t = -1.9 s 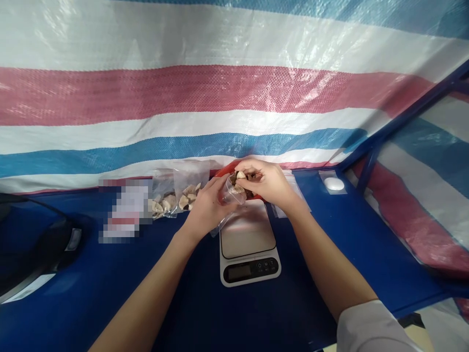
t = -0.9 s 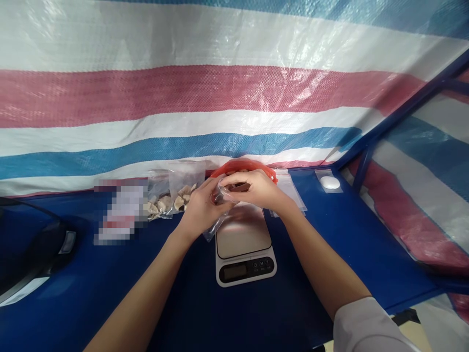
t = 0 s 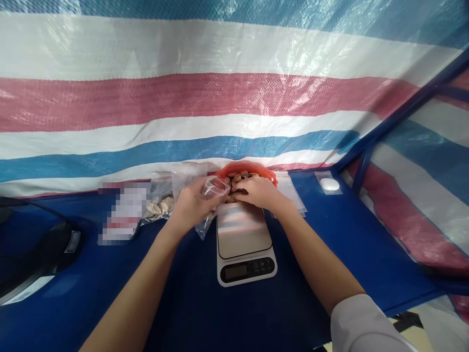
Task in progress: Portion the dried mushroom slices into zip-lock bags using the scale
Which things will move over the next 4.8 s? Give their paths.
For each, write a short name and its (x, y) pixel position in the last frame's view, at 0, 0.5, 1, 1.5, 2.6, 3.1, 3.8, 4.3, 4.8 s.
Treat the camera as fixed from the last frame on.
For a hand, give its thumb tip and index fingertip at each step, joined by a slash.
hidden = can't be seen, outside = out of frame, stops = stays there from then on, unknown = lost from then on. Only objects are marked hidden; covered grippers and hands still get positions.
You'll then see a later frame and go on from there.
clear zip-lock bag with mushroom slices: (210, 208) (209, 208) (210, 208) (217, 211) (211, 207) (213, 208) (219, 209) (217, 211) (206, 204)
dark dried mushroom slices: hidden hidden hidden hidden hidden (250, 189) (243, 184) (236, 190) hidden
left hand: (230, 193)/(223, 183) (229, 192)/(223, 184) (230, 193)/(224, 182) (235, 201)/(235, 184) (231, 195)/(225, 181) (231, 196)/(227, 184) (238, 202)/(236, 184) (234, 202)/(235, 182) (223, 191)/(215, 176)
right hand: (237, 194)/(234, 195) (238, 191)/(235, 191) (237, 187)/(235, 188) (228, 190)/(225, 193) (254, 189)/(250, 193) (251, 192)/(247, 194) (235, 191)/(229, 190) (230, 195)/(220, 195) (231, 195)/(228, 196)

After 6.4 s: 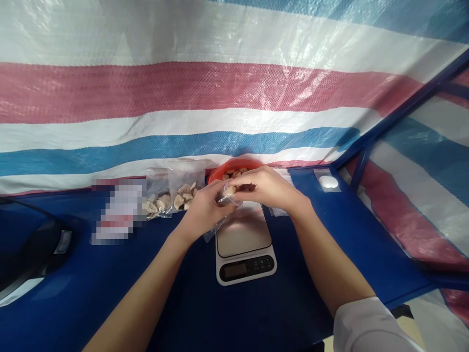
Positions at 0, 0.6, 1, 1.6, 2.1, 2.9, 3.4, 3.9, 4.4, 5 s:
clear zip-lock bag with mushroom slices: (219, 210) (220, 210) (227, 207) (239, 217) (245, 217) (242, 211) (242, 211) (242, 211) (242, 211) (248, 215)
left hand: (238, 203)/(239, 185) (240, 202)/(235, 177) (243, 202)/(239, 176) (236, 228)/(230, 200) (232, 231)/(229, 208) (209, 238)/(208, 217) (209, 237)/(207, 216) (209, 237)/(206, 215) (209, 236)/(209, 219) (235, 234)/(239, 217)
right hand: (235, 194)/(234, 200) (232, 193)/(225, 194) (231, 199)/(228, 201) (262, 213)/(258, 210) (272, 215)/(267, 212) (277, 222)/(271, 207) (277, 222)/(271, 206) (277, 222)/(272, 206) (282, 219)/(275, 205) (269, 214)/(268, 200)

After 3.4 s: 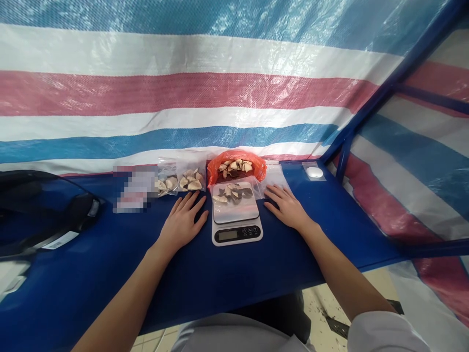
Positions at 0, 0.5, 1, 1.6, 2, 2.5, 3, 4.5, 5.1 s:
clear zip-lock bag with mushroom slices: (235, 193) (235, 193) (235, 193) (239, 194) (238, 196) (233, 194) (234, 195) (239, 203) (239, 203)
left hand: (206, 212)/(206, 197) (206, 212)/(205, 197) (206, 208)/(206, 197) (226, 204)/(231, 193) (225, 200)/(227, 191) (241, 176)/(242, 179) (232, 173)/(227, 177) (223, 182)/(222, 184) (224, 183)/(223, 186)
right hand: (266, 203)/(262, 192) (266, 203)/(262, 192) (268, 198)/(263, 188) (255, 189)/(256, 182) (255, 191)/(256, 185) (249, 184)/(245, 177) (249, 175)/(247, 172) (249, 179)/(250, 178) (248, 179)/(248, 179)

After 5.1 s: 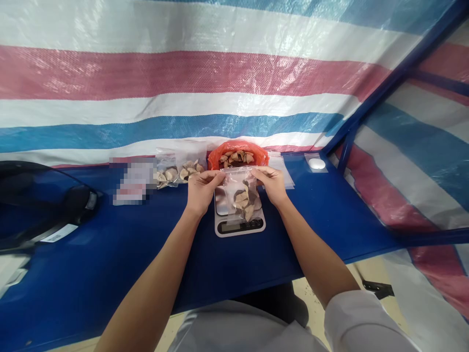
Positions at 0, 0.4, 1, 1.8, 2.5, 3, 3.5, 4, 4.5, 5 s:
left hand: (226, 174)/(225, 178) (229, 174)/(227, 177) (230, 176)/(226, 179) (236, 177)/(231, 181) (240, 175)/(236, 180) (238, 175)/(235, 179) (242, 178)/(237, 181) (241, 177)/(238, 180) (241, 177)/(239, 177) (238, 174)/(235, 178)
right hand: (250, 171)/(251, 171) (251, 170)/(250, 171) (249, 173)/(249, 174) (247, 173)/(248, 177) stops

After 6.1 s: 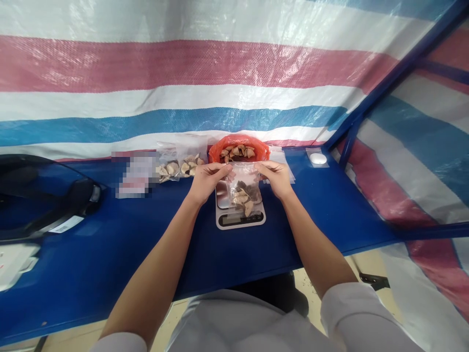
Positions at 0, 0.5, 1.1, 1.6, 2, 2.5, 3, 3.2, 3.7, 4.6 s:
clear zip-lock bag with mushroom slices: (244, 191) (238, 194) (206, 180) (164, 155) (167, 158) (175, 163) (175, 160) (171, 162) stops
left hand: (234, 167)/(233, 174) (233, 171)/(232, 176) (183, 155)/(188, 158) (158, 160)/(157, 147) (168, 162)/(169, 153) (172, 162)/(175, 154) (179, 165)/(181, 157) (192, 178)/(195, 166) (210, 196)/(210, 184) (210, 196)/(209, 183)
right hand: (253, 166)/(251, 166) (246, 168)/(246, 169) (209, 168)/(209, 165) (172, 142)/(169, 141) unknown

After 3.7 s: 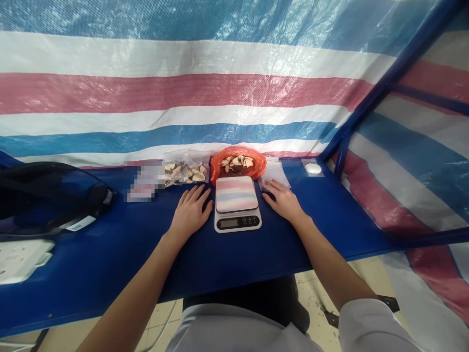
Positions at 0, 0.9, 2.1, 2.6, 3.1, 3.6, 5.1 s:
empty clear zip-lock bag: (274, 173) (274, 173) (272, 174) (270, 175) (271, 175) (233, 179) (231, 179)
left hand: (210, 201)/(211, 190) (210, 201)/(210, 190) (210, 200)/(208, 188) (209, 199)/(208, 189) (217, 184)/(221, 182) (224, 172)/(229, 172) (226, 160)/(223, 174)
right hand: (264, 193)/(260, 185) (263, 195)/(259, 186) (267, 181)/(265, 181) (273, 177)/(270, 176) (274, 172)/(272, 171) (244, 165)/(240, 168) (234, 159)/(234, 165)

